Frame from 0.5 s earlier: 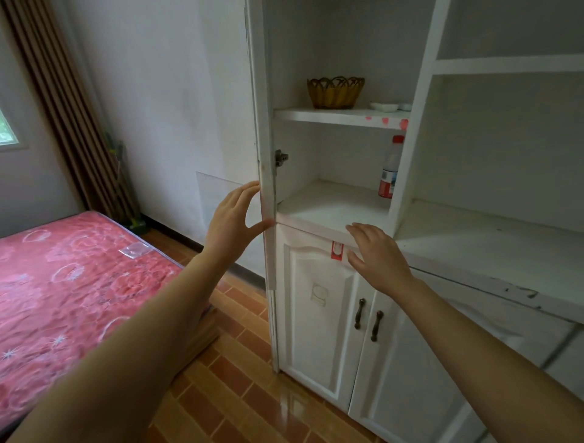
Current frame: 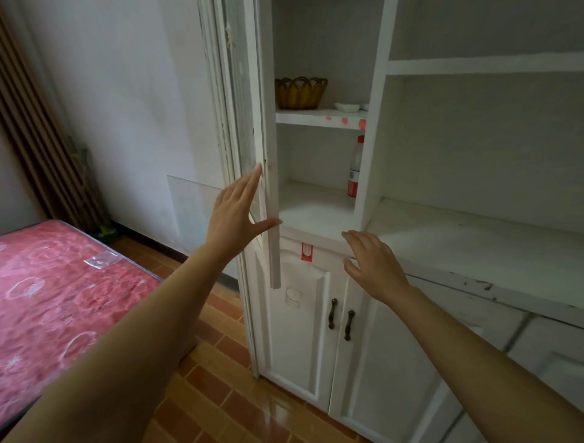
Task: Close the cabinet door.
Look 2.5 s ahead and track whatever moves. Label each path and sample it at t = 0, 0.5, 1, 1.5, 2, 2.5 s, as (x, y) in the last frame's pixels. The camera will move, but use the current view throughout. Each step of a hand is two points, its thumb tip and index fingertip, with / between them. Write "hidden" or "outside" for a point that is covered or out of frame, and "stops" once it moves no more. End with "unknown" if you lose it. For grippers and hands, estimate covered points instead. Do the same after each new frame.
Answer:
white glass-paneled cabinet door: (253, 119) (276, 121) (282, 115) (292, 109) (297, 109) (298, 111)
left hand: (282, 219)/(258, 163) (284, 192)/(280, 154) (292, 202)/(290, 161) (308, 195)/(309, 156) (313, 190)/(308, 153) (315, 190)/(312, 153)
right hand: (346, 257)/(344, 230) (347, 254)/(344, 224) (335, 229)/(324, 203) (355, 227)/(348, 194) (361, 213)/(358, 180) (363, 212)/(360, 179)

